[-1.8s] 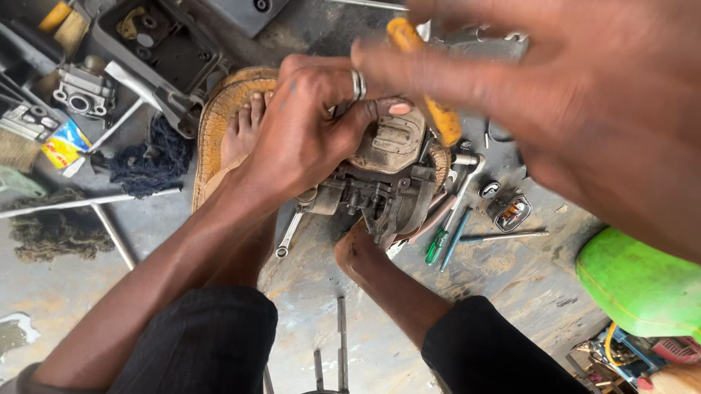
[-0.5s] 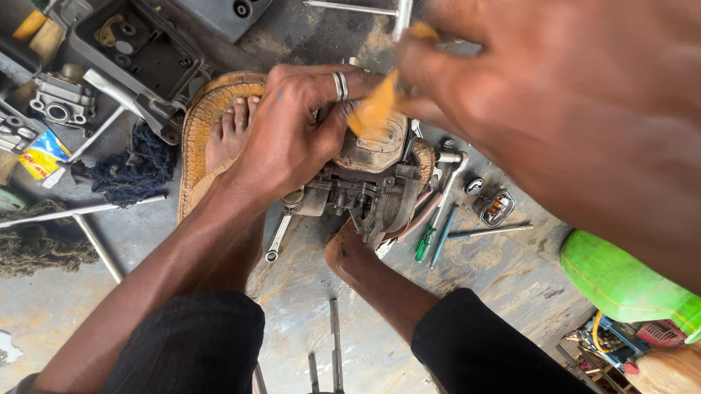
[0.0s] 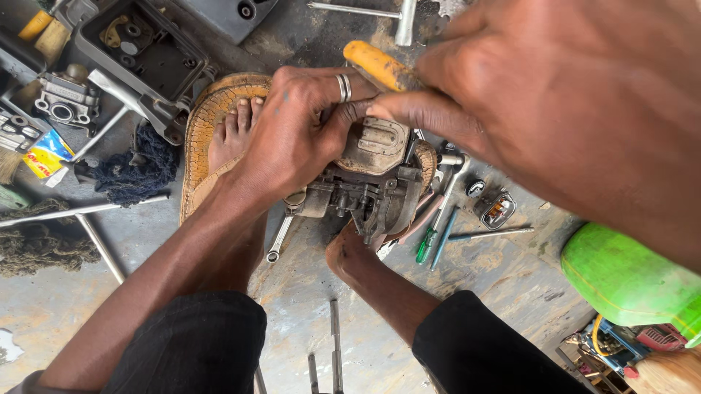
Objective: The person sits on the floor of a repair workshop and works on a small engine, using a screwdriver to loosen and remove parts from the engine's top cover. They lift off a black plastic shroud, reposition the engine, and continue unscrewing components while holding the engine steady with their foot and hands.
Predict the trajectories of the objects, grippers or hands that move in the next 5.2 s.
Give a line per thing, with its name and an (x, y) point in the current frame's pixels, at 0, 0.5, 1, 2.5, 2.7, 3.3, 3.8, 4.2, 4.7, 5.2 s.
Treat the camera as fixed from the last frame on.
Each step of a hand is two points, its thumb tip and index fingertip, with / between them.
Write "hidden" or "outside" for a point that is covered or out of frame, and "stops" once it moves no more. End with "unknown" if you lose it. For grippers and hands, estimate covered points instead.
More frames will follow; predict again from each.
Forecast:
yellow T-handle screwdriver: (403, 77) (400, 65) (424, 73) (414, 91) (415, 80) (389, 79) (400, 72) (391, 88) (349, 84) hidden
left hand: (353, 104)/(380, 92) (352, 88)/(378, 75) (375, 95)/(401, 77) (385, 107)/(396, 89) (377, 105)/(394, 89) (361, 112)/(380, 97) (370, 110)/(383, 97) (355, 109)/(376, 94) (328, 114)/(341, 102) (339, 115)/(349, 99)
right hand: (439, 117)/(431, 78) (417, 98)/(432, 60) (449, 100)/(465, 70) (429, 121)/(425, 67) (440, 115)/(451, 82) (461, 118)/(386, 53) (383, 87)/(393, 47) (416, 138)/(374, 72) (327, 103)/(309, 54) (385, 104)/(382, 92)

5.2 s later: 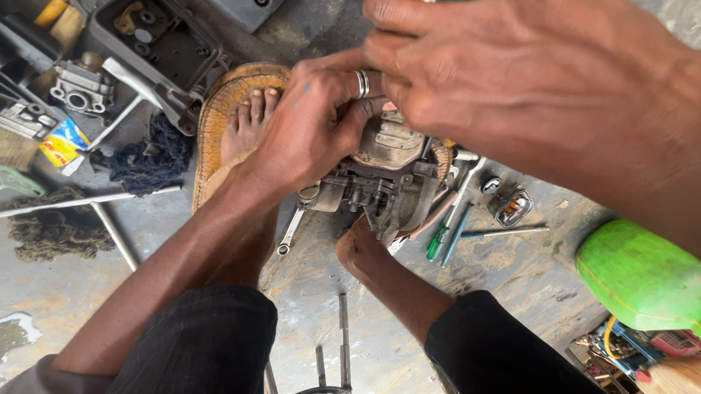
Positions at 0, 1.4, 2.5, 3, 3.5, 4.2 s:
yellow T-handle screwdriver: hidden (408, 97) (419, 97) (430, 112) (455, 58) (458, 47)
left hand: (374, 107)/(389, 86) (376, 118)/(374, 102) (346, 131)/(349, 126) (389, 118)/(405, 96) (406, 107)/(412, 84) (421, 98)/(407, 92)
right hand: (447, 93)/(444, 76) (392, 119)/(387, 80) (413, 113)/(404, 62) (437, 132)/(403, 78) (476, 83)/(449, 29) (515, 69)/(466, 25)

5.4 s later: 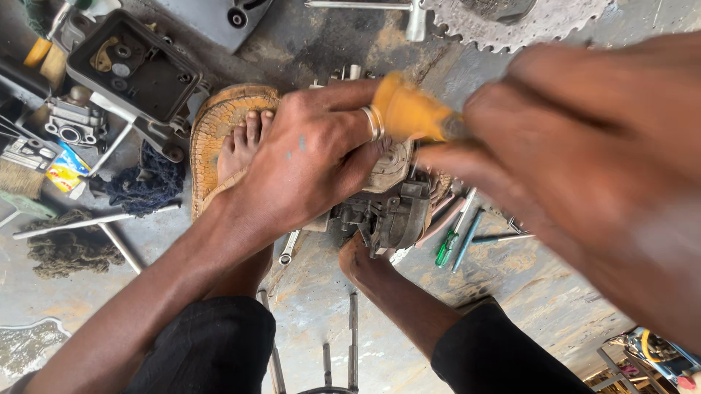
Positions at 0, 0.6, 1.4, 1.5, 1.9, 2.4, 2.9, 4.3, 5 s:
yellow T-handle screwdriver: (436, 120) (444, 160) (445, 129) (441, 111) (444, 112) (455, 130) stops
left hand: (373, 138)/(411, 113) (367, 145)/(395, 123) (372, 149)/(391, 139) (374, 148)/(398, 134) (386, 148)/(398, 140) (381, 147)/(419, 123) (375, 147)/(409, 122) (391, 148)/(419, 121) (390, 148)/(405, 135)
right hand: (473, 170)/(479, 125) (523, 178)/(476, 108) (526, 183)/(484, 106) (530, 174)/(482, 95) (549, 168)/(480, 91) (497, 170)/(485, 111) (468, 169)/(494, 117) (500, 173)/(511, 134) (515, 167)/(525, 153)

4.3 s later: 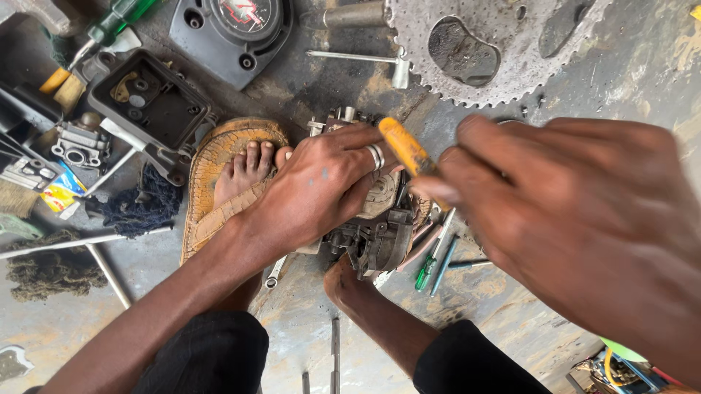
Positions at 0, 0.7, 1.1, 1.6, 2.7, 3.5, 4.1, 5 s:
yellow T-handle screwdriver: (417, 163) (419, 163) (420, 159) (420, 159) (417, 159) (422, 165) (409, 182) (412, 174)
small engine with beige metal cover: (364, 207) (364, 207) (364, 207) (364, 207) (364, 207) (364, 207) (358, 202) (338, 199)
left hand: (368, 178)/(393, 156) (368, 179)/(381, 167) (357, 177)/(382, 163) (367, 174)/(385, 158) (364, 176)/(379, 161) (358, 168)/(394, 151) (375, 222)/(382, 134) (377, 223)/(366, 113)
right hand: (460, 203)/(468, 171) (472, 198)/(481, 186) (398, 185)/(433, 151) (445, 198)/(480, 182) (464, 199)/(430, 132) (438, 218)/(383, 131) (426, 208)/(398, 133) (453, 186)/(472, 167)

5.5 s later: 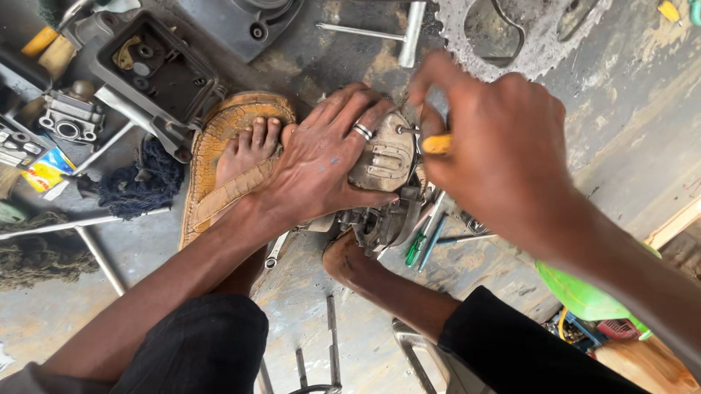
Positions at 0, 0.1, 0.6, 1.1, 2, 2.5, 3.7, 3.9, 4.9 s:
yellow T-handle screwdriver: (440, 144) (439, 151) (455, 114) (471, 159) (487, 188) (476, 250) (434, 244) stops
black plastic vented shroud: hidden hidden hidden (543, 162) (543, 162) (543, 162) (573, 181) (570, 178) (626, 196)
left hand: (390, 202)/(388, 100) (386, 201)/(383, 101) (390, 204)/(384, 108) (396, 197)/(399, 101) (389, 204)/(395, 108) (357, 209)/(393, 115) (349, 208)/(380, 118) (346, 209)/(376, 118) (445, 235)/(516, 178)
right hand: (436, 140)/(435, 110) (418, 154)/(423, 120) (391, 147)/(380, 151) (499, 71)/(495, 75) (456, 227)/(439, 177) (460, 261)/(464, 246) (517, 166)/(524, 156) (534, 173)/(540, 159) (522, 195)/(506, 198)

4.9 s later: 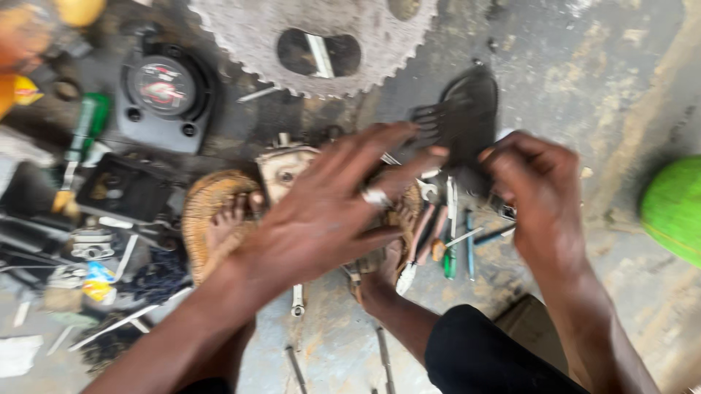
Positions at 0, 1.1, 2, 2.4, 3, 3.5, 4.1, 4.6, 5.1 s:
black plastic vented shroud: (460, 129) (258, 209) (221, 227) (158, 258) (196, 267) (212, 263) (211, 265) (203, 271) (212, 268)
small metal screw: hidden (366, 194) (355, 213) (348, 226) (345, 230) (348, 230) (352, 231) stops
left hand: (403, 240)/(436, 148) (302, 234)/(261, 176) (291, 244)/(256, 188) (279, 258)/(267, 192) (270, 248)/(258, 208) (254, 241)/(261, 207) (262, 246)/(288, 197) (258, 248)/(286, 197) (259, 253)/(284, 198)
right hand: (494, 160)/(482, 170) (381, 206)/(379, 197) (365, 225)/(362, 213) (357, 230)/(355, 204) (354, 240)/(346, 210) (356, 237)/(350, 209) (366, 242)/(357, 228) (366, 241)/(355, 230) (366, 241)/(357, 236)

